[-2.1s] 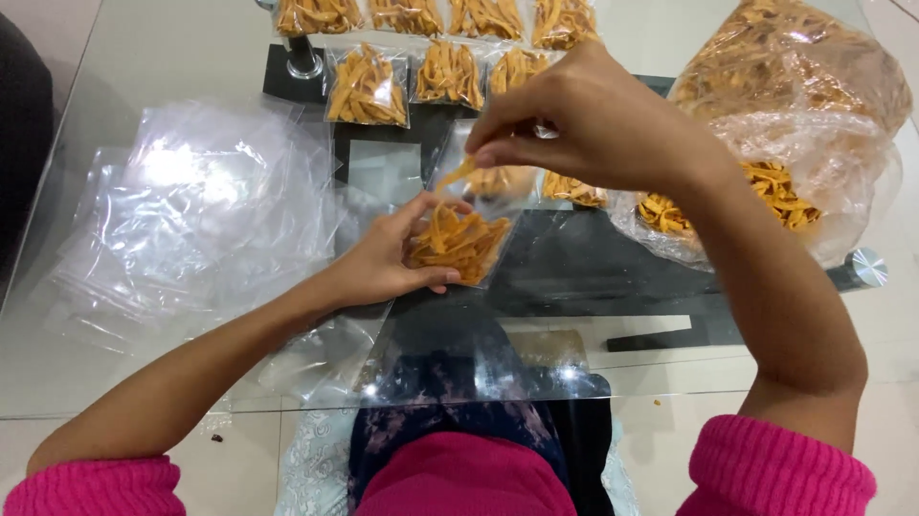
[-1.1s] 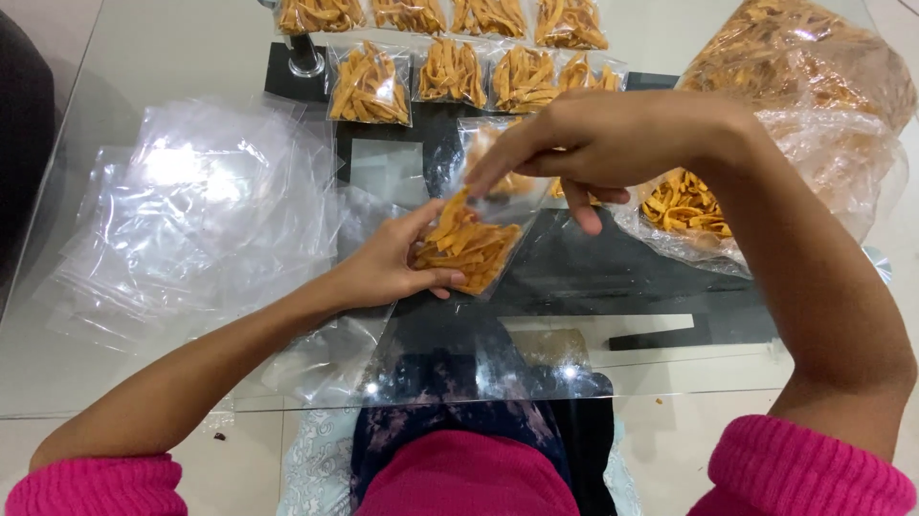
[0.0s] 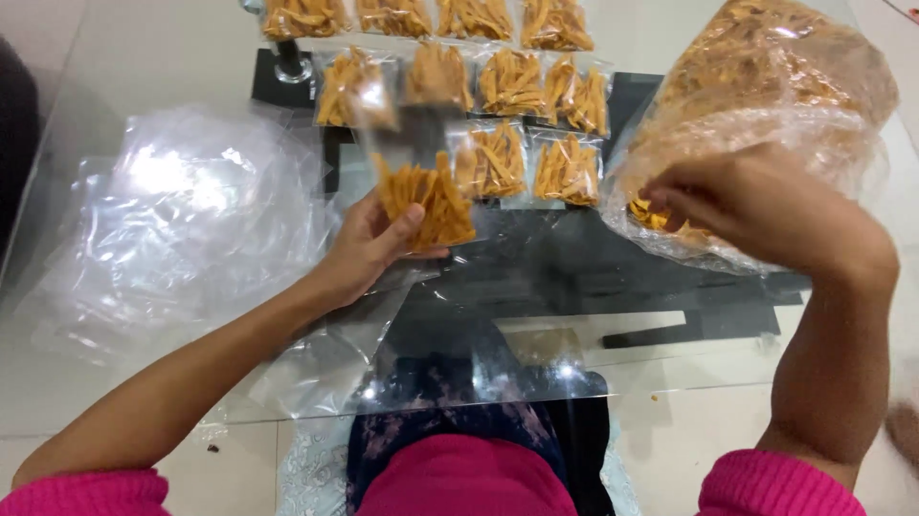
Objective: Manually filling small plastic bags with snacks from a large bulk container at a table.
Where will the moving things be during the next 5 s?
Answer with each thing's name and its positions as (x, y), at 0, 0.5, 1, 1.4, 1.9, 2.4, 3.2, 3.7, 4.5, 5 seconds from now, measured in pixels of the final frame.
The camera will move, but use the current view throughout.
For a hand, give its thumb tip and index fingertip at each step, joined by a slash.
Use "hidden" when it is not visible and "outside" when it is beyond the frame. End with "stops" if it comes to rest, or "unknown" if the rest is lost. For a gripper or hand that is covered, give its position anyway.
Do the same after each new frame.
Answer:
small clear bag filled with snack sticks: (425, 195) (427, 209) (446, 232) (449, 232) (449, 231) (435, 210) (444, 222) (444, 222) (446, 230) (448, 231)
pinch of orange snack sticks: hidden hidden (520, 104) (510, 171) (490, 209) (465, 172) hidden hidden hidden hidden
orange snack stick: hidden hidden hidden hidden hidden hidden hidden hidden (462, 140) (487, 158)
left hand: (421, 214)/(436, 198) (443, 248)/(430, 212) (452, 277)/(452, 225) (457, 282)/(457, 230) (455, 278)/(456, 213) (450, 254)/(440, 202) (452, 259)/(441, 212) (451, 263)/(446, 210) (454, 274)/(452, 216) (455, 273)/(455, 213)
right hand: (654, 199)/(662, 204) (684, 190)/(677, 191) (544, 81)/(556, 93) (525, 151)/(505, 138) (487, 148)/(526, 170) (564, 123)/(560, 110) (642, 227)/(643, 206) (686, 164)/(711, 195) (478, 140)/(493, 136) (505, 156)/(514, 152)

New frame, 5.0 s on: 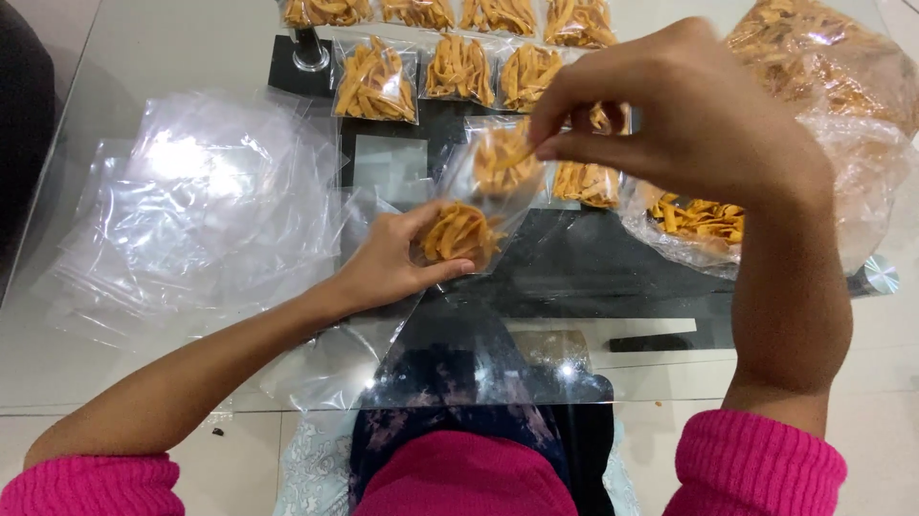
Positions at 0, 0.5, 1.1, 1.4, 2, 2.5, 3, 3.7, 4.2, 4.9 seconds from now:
small clear bag filled with snack sticks: (465, 226) (461, 229) (442, 193) (430, 192) (459, 240) (462, 248) (461, 247) (485, 233) (483, 241) (478, 228)
orange snack stick: (514, 155) (441, 193) hidden hidden hidden hidden hidden hidden hidden hidden
left hand: (470, 270)/(472, 209) (468, 271)/(466, 196) (457, 239)/(448, 182) (444, 217)/(445, 189) (478, 240)/(471, 202) (453, 209)/(463, 192) (423, 193)/(395, 165) (467, 243)/(455, 175) (466, 236)/(449, 208) (450, 235)/(447, 192)
right hand: (533, 153)/(542, 149) (463, 174)/(472, 164) (611, 55)/(612, 60) (725, 160)/(729, 148) (478, 200)/(469, 179) (487, 204)/(479, 188) (493, 190)/(492, 182) (517, 182)/(505, 167) (512, 189)/(499, 178) (480, 249)/(502, 134)

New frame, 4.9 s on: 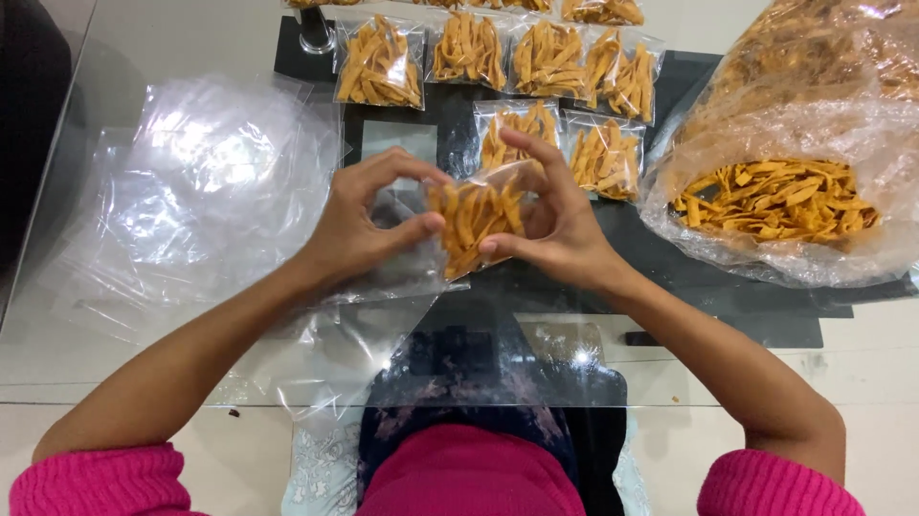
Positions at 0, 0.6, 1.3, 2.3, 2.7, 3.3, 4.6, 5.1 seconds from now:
small clear bag filled with snack sticks: (478, 221) (476, 218) (420, 166) (433, 153) (429, 131) stops
empty small clear plastic bag: (402, 267) (402, 267) (402, 267) (402, 267) (402, 267) (379, 268) (375, 231) (375, 231)
left hand: (446, 228)/(445, 182) (432, 207)/(438, 168) (398, 149)/(386, 125) (429, 191)/(437, 176) (424, 171)/(432, 137) (384, 254)/(360, 194) (392, 121)/(373, 69) (374, 139)/(376, 122)
right hand: (480, 244)/(505, 119) (491, 218)/(515, 153) (428, 312)/(412, 270) (439, 312)/(408, 291) (439, 314)/(410, 291) (442, 289)/(430, 241) (441, 302)/(417, 274) (450, 267)/(432, 222)

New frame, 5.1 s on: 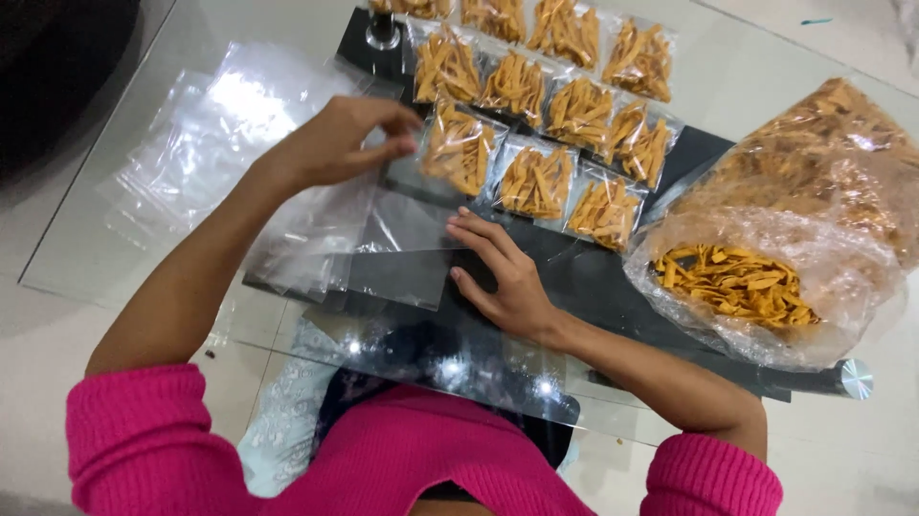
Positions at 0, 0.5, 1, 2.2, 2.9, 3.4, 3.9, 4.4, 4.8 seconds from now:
empty small clear plastic bag: (405, 224) (444, 252) (452, 252) (485, 262) (486, 246) (504, 263) (520, 266) (483, 208) (526, 229)
left hand: (416, 148)/(420, 132) (452, 211)/(454, 208) (450, 202)/(462, 190) (452, 276)/(494, 227) (461, 212)/(485, 194) (465, 220)/(498, 199) (471, 228)/(506, 209) (427, 184)/(470, 162) (447, 203)/(483, 175)
right hand: (452, 269)/(447, 230) (486, 248)/(525, 194) (486, 247)/(509, 223) (478, 291)/(454, 241) (686, 269)/(709, 314) (714, 251)/(710, 285) (638, 277)/(635, 269) (673, 267)/(677, 273) (673, 260)/(683, 270)

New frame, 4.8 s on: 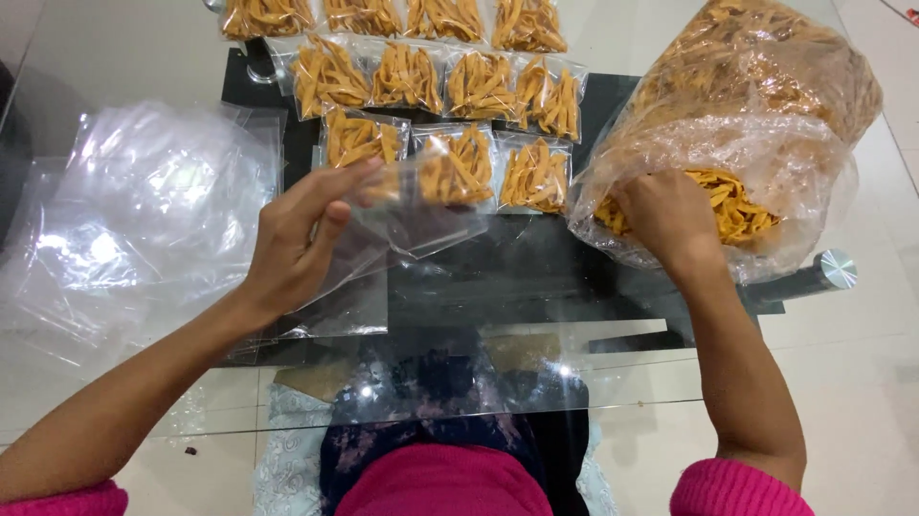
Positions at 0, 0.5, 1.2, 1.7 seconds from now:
empty small clear plastic bag: (424, 208) (424, 229) (436, 246) (433, 238)
orange snack stick: hidden hidden (449, 227) (443, 202)
left hand: (336, 208)/(373, 166) (355, 222)/(384, 182) (373, 238)/(411, 205) (370, 232)/(398, 192)
right hand: (620, 204)/(634, 211) (670, 169)/(684, 182) (500, 277)/(481, 240) (642, 215)/(658, 235)

